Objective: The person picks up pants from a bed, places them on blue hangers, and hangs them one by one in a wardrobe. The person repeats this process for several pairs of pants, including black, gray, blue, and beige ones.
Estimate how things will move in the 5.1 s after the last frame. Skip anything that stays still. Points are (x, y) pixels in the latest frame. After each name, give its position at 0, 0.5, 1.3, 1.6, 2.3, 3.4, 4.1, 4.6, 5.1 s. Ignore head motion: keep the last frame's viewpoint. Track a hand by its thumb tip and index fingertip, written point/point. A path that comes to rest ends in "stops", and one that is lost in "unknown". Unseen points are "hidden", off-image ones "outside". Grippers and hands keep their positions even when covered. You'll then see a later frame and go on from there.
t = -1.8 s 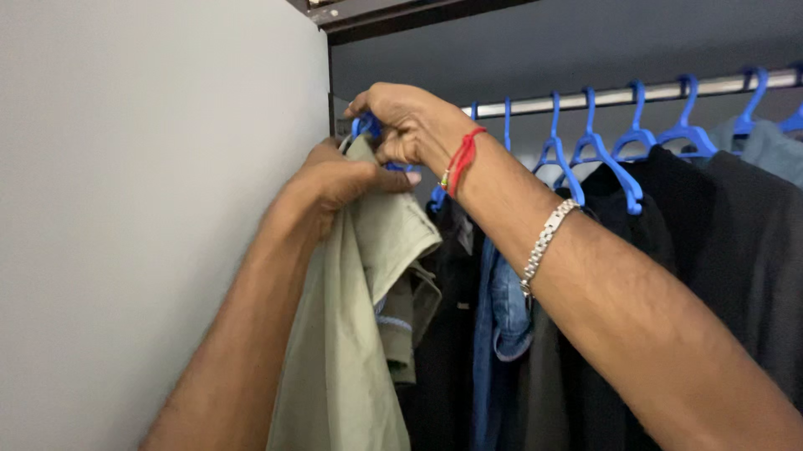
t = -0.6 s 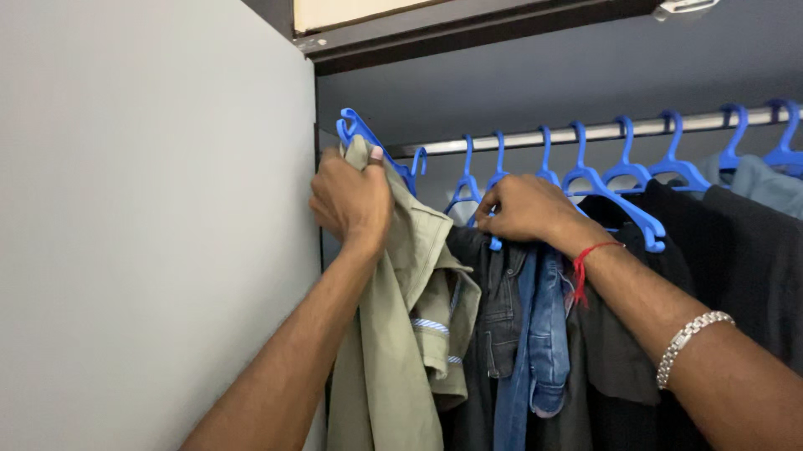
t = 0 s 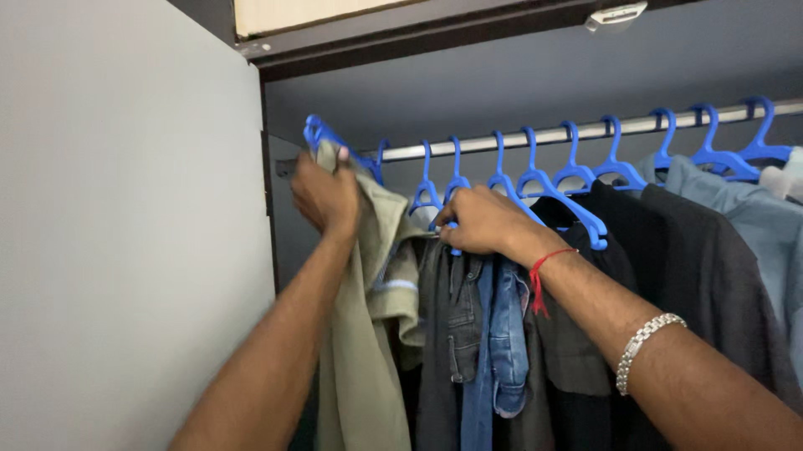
beige pants on blue hanger: (366, 301) (371, 320) (382, 328) (347, 370) (395, 336) (428, 319) (553, 244) (512, 241) (509, 273)
gray jeans on blue hanger: (449, 332) (451, 333) (459, 341) (438, 336) (453, 334) (497, 316) (668, 260) (598, 260) (555, 258)
blue jeans on blue hanger: (496, 338) (500, 339) (508, 348) (500, 343) (499, 345) (533, 332) (707, 261) (628, 269) (601, 269)
dark olive pants on blue hanger: (565, 345) (565, 345) (565, 345) (565, 345) (565, 345) (590, 329) hidden hidden hidden
black pants on blue hanger: (609, 282) (609, 282) (609, 282) (609, 282) (609, 282) (639, 339) hidden hidden (700, 202)
black shirt on blue hanger: (634, 251) (634, 251) (634, 251) (634, 251) (634, 251) (658, 304) hidden hidden hidden
dark gray shirt on blue hanger: (709, 276) (709, 276) (709, 276) (709, 276) (709, 276) (690, 242) (754, 225) (779, 218) (779, 218)
light blue shirt on blue hanger: (753, 238) (753, 238) (753, 238) (753, 238) (753, 238) (745, 246) (725, 182) (717, 156) (717, 156)
left hand: (343, 149)/(321, 160) (394, 212)/(389, 187) (348, 223)/(335, 186) (354, 251)/(338, 198) (424, 229)/(378, 218) (480, 230)/(462, 205) (676, 190)/(606, 152) (587, 182)/(564, 158) (518, 181)/(522, 157)
right hand: (450, 236)/(441, 225) (449, 225)/(447, 203) (469, 234)/(474, 201) (470, 217)/(476, 187) (454, 245)/(461, 214) (494, 241)/(479, 222) (663, 200)/(667, 171) (590, 188)/(585, 160) (537, 182)/(535, 160)

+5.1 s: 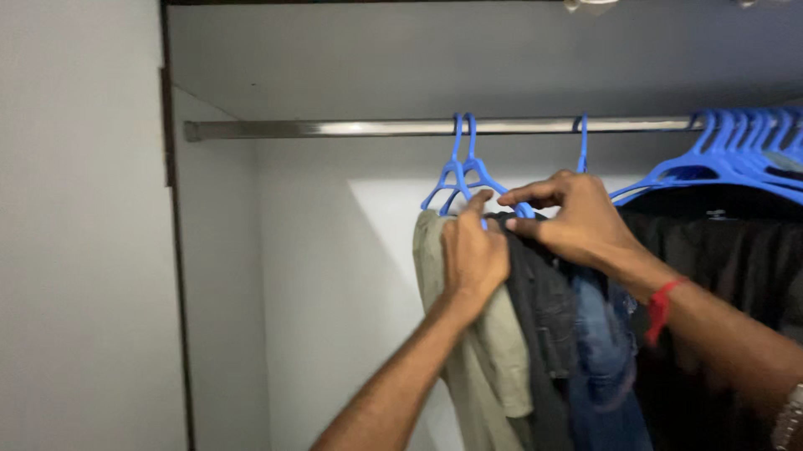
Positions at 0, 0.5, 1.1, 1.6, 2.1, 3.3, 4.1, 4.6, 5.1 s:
beige pants on blue hanger: (483, 338) (457, 339) (448, 331) (441, 324) (446, 327) (443, 322) (431, 310) (430, 303) (431, 302)
gray jeans on blue hanger: (542, 326) (525, 319) (525, 319) (513, 312) (536, 289) stops
blue jeans on blue hanger: (602, 345) (609, 334) (627, 288) stops
black pants on blue hanger: (709, 263) (709, 263) (709, 263) (709, 263) (701, 312) (748, 313) (773, 208) stops
black shirt on blue hanger: hidden hidden hidden hidden hidden (792, 351) (768, 302) outside outside
dark gray shirt on blue hanger: (751, 260) (751, 260) (751, 260) (751, 260) (751, 260) (751, 260) (751, 260) (793, 290) (750, 275)
left hand: (488, 223)/(490, 192) (483, 226)/(491, 190) (481, 216)/(483, 181) (466, 225)/(463, 193) (474, 234)/(442, 192) (434, 250)/(435, 226) (418, 246)/(418, 223) stops
right hand: (513, 226)/(507, 198) (588, 191)/(593, 157) (533, 177)/(551, 166) (530, 187)/(558, 201) (646, 156)/(664, 152) (676, 191)/(699, 188) (659, 185)/(676, 174) (732, 178)/(756, 165) (699, 161)/(704, 162)

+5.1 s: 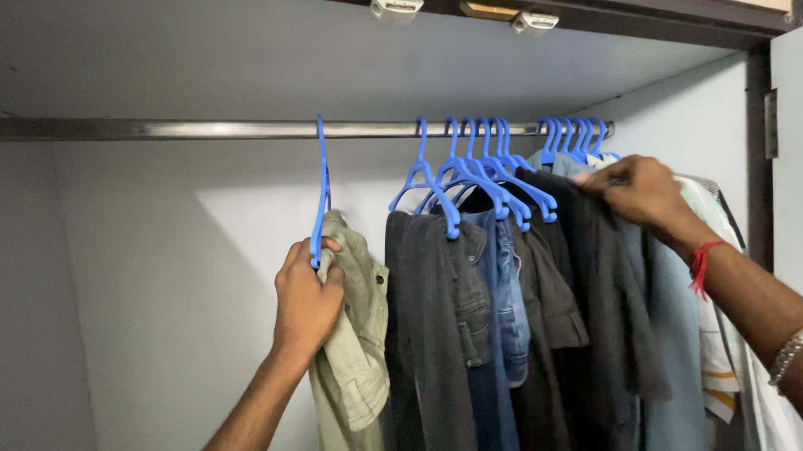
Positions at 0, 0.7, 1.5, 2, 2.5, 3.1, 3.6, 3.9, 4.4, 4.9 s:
beige pants on blue hanger: (351, 332) (351, 318) (357, 298) (361, 297) (358, 299) (352, 304) (364, 331) (372, 346) (395, 337) (381, 336)
gray jeans on blue hanger: (437, 326) (437, 326) (437, 326) (437, 326) (437, 326) (437, 326) (437, 326) (437, 326) (453, 326) (424, 329)
blue jeans on blue hanger: (504, 319) (504, 319) (504, 319) (504, 319) (504, 319) (504, 319) (504, 319) (480, 326) (491, 335) (461, 343)
dark olive pants on blue hanger: (548, 313) (548, 313) (548, 313) (548, 313) (548, 313) (548, 313) (548, 313) (548, 313) (534, 348) (502, 370)
dark gray shirt on blue hanger: (621, 294) (638, 284) stops
white shirt with orange and teal stripes on hanger: (715, 345) (685, 280) (661, 265) stops
pale striped shirt on blue hanger: (720, 259) (720, 259) (749, 297) (663, 271) stops
mint green shirt on blue hanger: hidden hidden (772, 212) (787, 292) (776, 274) (694, 235) stops
black and white checked shirt on hanger: hidden hidden hidden outside outside outside (764, 308) (717, 277) stops
left hand: (332, 275)/(334, 250) (332, 271)/(335, 246) (334, 265)/(337, 241) (336, 269)/(337, 244) (334, 270)/(335, 247) (324, 275)/(326, 250) (351, 282)/(357, 257) (380, 263)/(377, 240) (446, 234)/(432, 240) (414, 240)/(418, 237)
right hand: (596, 186)/(602, 185) (636, 155)/(638, 152) (677, 183)/(670, 167) (698, 181)/(720, 166) (737, 162)/(744, 179) (737, 201)/(746, 186) (618, 193)/(635, 188) (473, 209)/(492, 207) (464, 219)/(471, 198) (438, 230)/(447, 213)

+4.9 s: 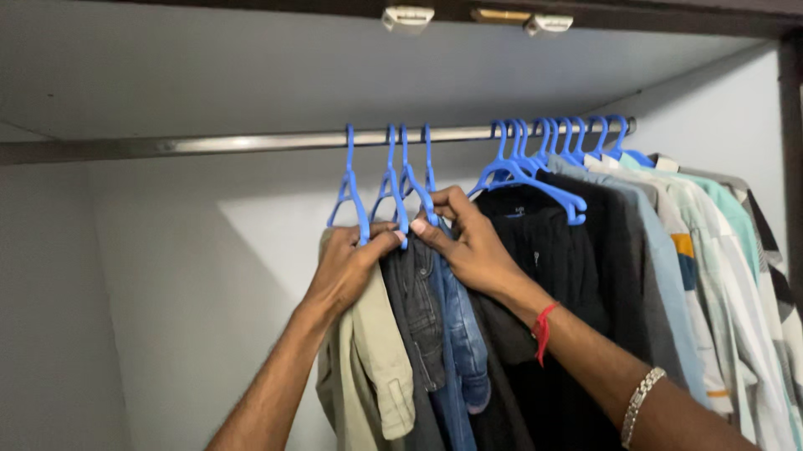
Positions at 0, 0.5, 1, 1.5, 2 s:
beige pants on blue hanger: (368, 338) (347, 337) (336, 330) stops
gray jeans on blue hanger: (414, 326) (401, 321) (390, 313) (394, 318) (397, 312)
blue jeans on blue hanger: (458, 336) (431, 313) stops
dark olive pants on blue hanger: (502, 357) (472, 302) stops
black pants on blue hanger: (552, 294) (529, 316) (512, 307) (502, 287) (502, 287)
black shirt on blue hanger: (612, 288) (612, 288) (612, 288) (542, 306) (537, 287)
dark gray shirt on blue hanger: (646, 294) (646, 294) (646, 294) (646, 294) (573, 285)
left hand: (396, 238)/(397, 235) (393, 255)/(376, 231) (377, 249)/(358, 229) (381, 258)/(360, 235) (391, 247)/(351, 217)
right hand: (419, 226)/(426, 209) (481, 185)/(480, 179) (457, 199)/(469, 196) (477, 199)/(480, 183) (537, 185)/(538, 167)

